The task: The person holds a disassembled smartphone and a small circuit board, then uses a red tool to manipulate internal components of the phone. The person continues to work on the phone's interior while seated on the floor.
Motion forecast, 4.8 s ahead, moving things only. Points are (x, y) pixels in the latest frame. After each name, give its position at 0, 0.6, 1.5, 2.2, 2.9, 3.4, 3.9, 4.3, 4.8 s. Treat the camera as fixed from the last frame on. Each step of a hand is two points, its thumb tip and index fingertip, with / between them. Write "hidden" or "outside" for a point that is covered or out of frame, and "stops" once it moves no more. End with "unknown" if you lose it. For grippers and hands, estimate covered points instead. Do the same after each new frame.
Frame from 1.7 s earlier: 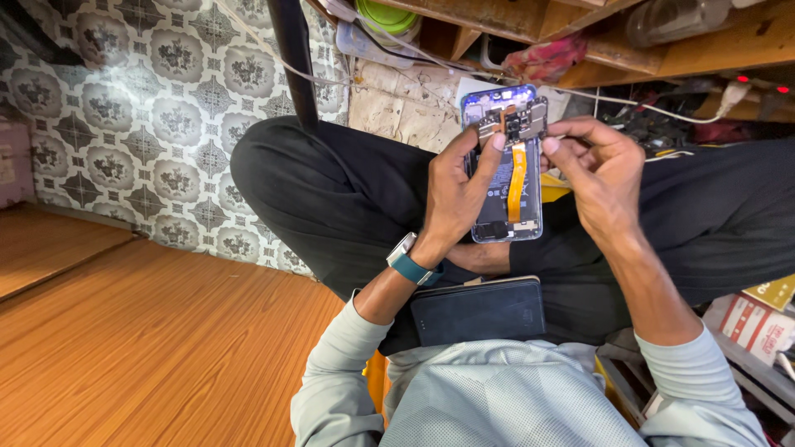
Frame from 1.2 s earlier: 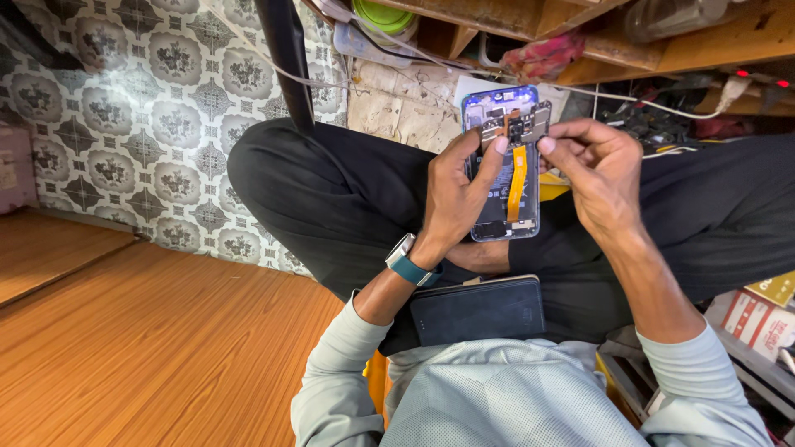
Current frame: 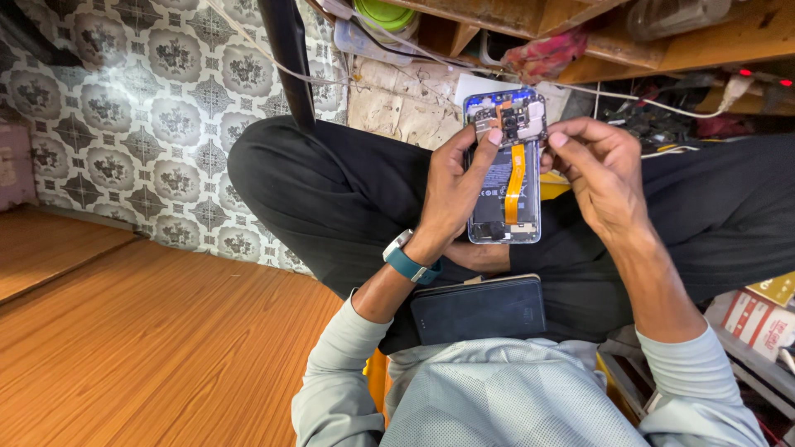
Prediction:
small phone circuit board: (509, 120) (516, 129) (590, 148) (567, 158) (578, 134) (511, 135) (511, 128) (515, 127) (514, 134)
left hand: (498, 135)/(510, 135) (509, 142)/(509, 141) (505, 142)/(507, 127) (496, 142)/(468, 90) (505, 147)/(448, 81) (512, 164)/(485, 90) stops
right hand: (559, 139)/(549, 135) (534, 161)/(534, 123) (609, 142)/(613, 138) (582, 161)/(593, 156) (596, 132)/(606, 126) (539, 138)/(533, 141) (541, 143)/(532, 134) (542, 146)/(523, 130) (537, 146)/(525, 131)

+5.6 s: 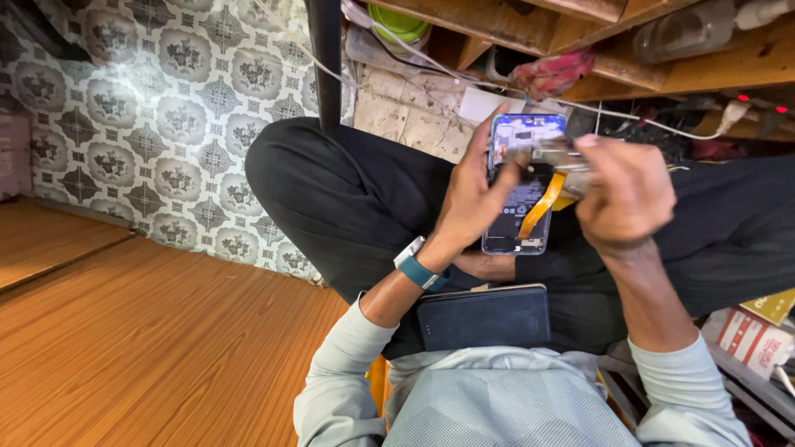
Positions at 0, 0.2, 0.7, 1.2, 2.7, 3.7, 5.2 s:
opened blue smartphone with orange ribbon cable: (523, 184) (521, 173) (519, 158) (508, 136) (510, 137) (509, 120) (564, 175)
small phone circuit board: (559, 155) (674, 112) (645, 114) (631, 114) outside hidden outside
left hand: (519, 165)/(504, 103) (502, 146)/(507, 106) (520, 163)/(500, 111) (509, 152)/(478, 98) (508, 149)/(496, 96) (497, 157)/(492, 95) (529, 126)/(623, 114)
right hand: (593, 152)/(591, 135) (687, 132)/(668, 115) (650, 128)/(650, 115) (639, 128)/(636, 108) outside (557, 159)/(599, 103) outside

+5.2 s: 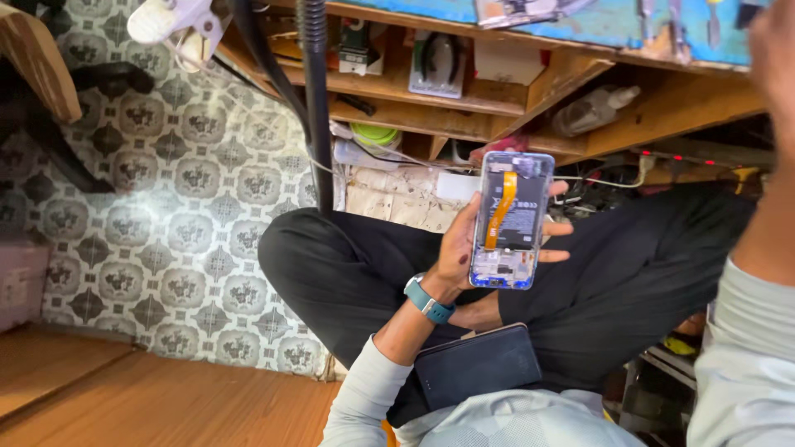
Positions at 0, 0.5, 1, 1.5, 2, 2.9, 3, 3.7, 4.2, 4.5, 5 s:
opened blue smartphone with orange ribbon cable: (512, 221) (514, 226) (517, 240) (518, 245) (517, 245) (517, 247) (515, 246) (520, 236) (523, 231) (516, 230) (512, 230)
red precision screwdriver: hidden hidden (590, 151) (556, 186) (546, 159) (548, 165) (550, 164) (549, 158) (571, 137) (623, 130) (562, 175)
left hand: (476, 188)/(543, 172) (484, 192)/(545, 188) (498, 200)/(530, 175) (499, 202)/(544, 198) (498, 199)/(547, 209) (497, 202)/(555, 214) (494, 199)/(551, 206) (493, 202)/(518, 167) (504, 192)/(542, 193) (485, 198)/(511, 156) (487, 190)/(537, 187)
right hand: (748, 23)/outside (678, 122)/(765, 73) (564, 168)/(652, 135) (537, 179)/(566, 173) (531, 169)/(564, 143) (556, 160)/(570, 143) (543, 156)/(570, 141) (542, 150)/(577, 123) (550, 154)/(624, 119) (593, 163)/(708, 115) (542, 180)/(554, 162)

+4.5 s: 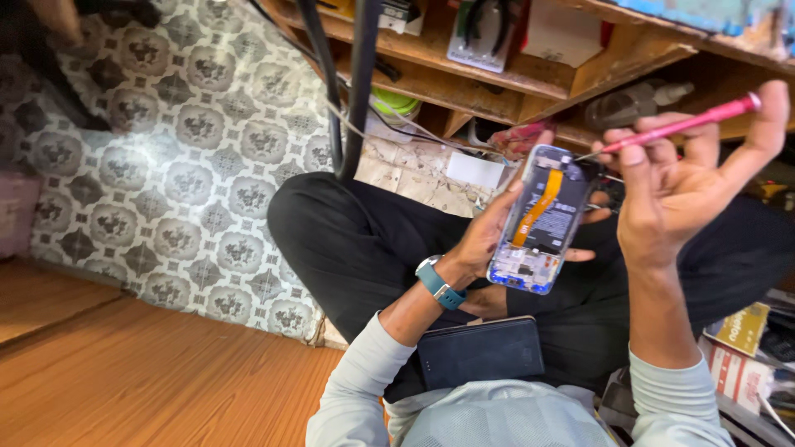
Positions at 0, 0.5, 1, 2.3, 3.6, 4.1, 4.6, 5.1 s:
red precision screwdriver: (671, 128) (603, 168) hidden (550, 200) (605, 142) (611, 156) (615, 161) (657, 146)
left hand: (516, 183)/(547, 142) (515, 175)/(568, 178) (509, 172)/(575, 162) (515, 186)/(530, 154) (499, 181)/(533, 157) (504, 173)/(560, 162) (506, 173)/(546, 150) (501, 174)/(546, 154)
right hand: (634, 159)/(768, 123) (580, 172)/(596, 153) outside (567, 156)/(562, 142) (593, 176)/(605, 150) (595, 171)/(611, 135) (593, 151)/(597, 153) (642, 147)/(654, 135)

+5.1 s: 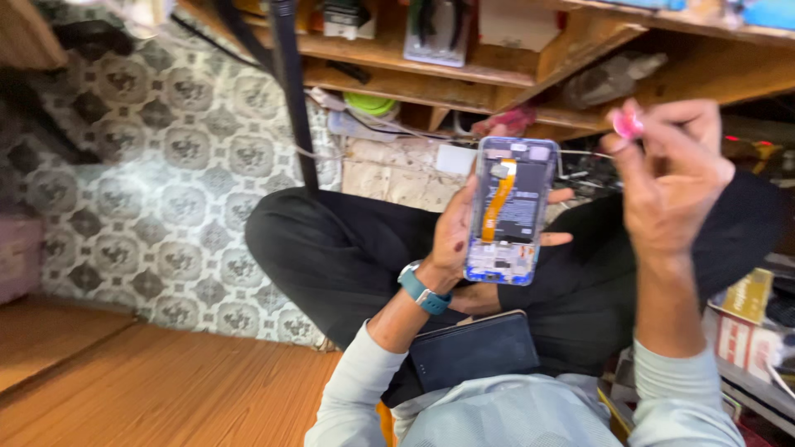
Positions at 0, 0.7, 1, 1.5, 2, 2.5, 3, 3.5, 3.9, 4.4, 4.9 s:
red precision screwdriver: (627, 127) (611, 138) (597, 141) (558, 144) (549, 139) (563, 134) (548, 133) (559, 146) (560, 144) (546, 133) (556, 124)
left hand: (472, 172)/(517, 146) (475, 172)/(508, 134) (478, 178)/(504, 150) (479, 172)/(520, 158) (471, 170)/(494, 131) (470, 169)/(507, 135) (475, 174)/(508, 139) (473, 172)/(507, 151) (466, 171)/(509, 139) (459, 164)/(488, 125) (463, 171)/(492, 146)
right hand: (612, 129)/(623, 115) (592, 137)/(671, 130) (575, 141)/(654, 129) (531, 144)/(584, 131) (535, 143)/(581, 126) (533, 145)/(596, 122) (528, 135)/(580, 108) (533, 142)/(578, 122) (537, 155)/(571, 130) (564, 132)/(594, 113) (542, 122)/(581, 97)

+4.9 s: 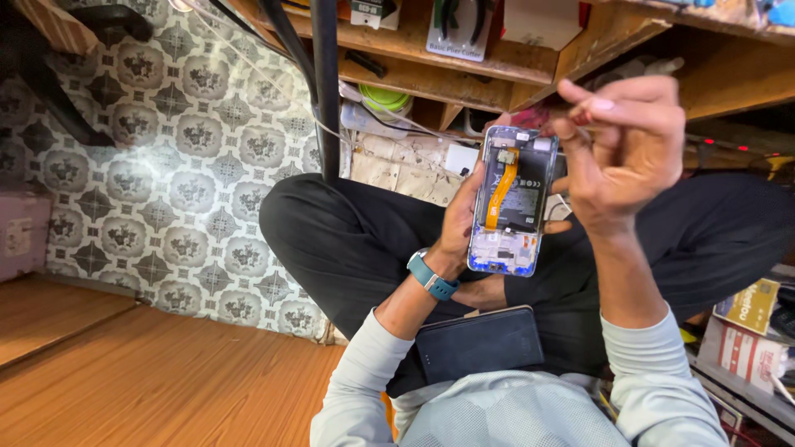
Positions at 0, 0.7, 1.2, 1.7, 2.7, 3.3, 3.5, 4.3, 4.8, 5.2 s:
red precision screwdriver: (576, 119) (601, 108) (595, 106) (605, 125) (570, 146) (546, 147) (564, 135) (571, 146) (579, 139) (576, 134)
left hand: (477, 165)/(507, 142) (484, 161)/(511, 122) (478, 160)/(513, 112) (483, 161)/(510, 131) (487, 162)/(525, 158) (481, 169)/(520, 150) (486, 167)/(512, 133) (489, 161)/(514, 126) (488, 163)/(515, 127) (489, 163)/(517, 137)
right hand: (562, 117)/(603, 92) (568, 123)/(664, 85) (587, 132)/(599, 103) (584, 133)/(680, 106) (547, 155)/(602, 135) (545, 152)/(559, 137) (568, 133)/(607, 111) (551, 143)/(595, 122) (566, 128)/(603, 107) (553, 133)/(599, 100)

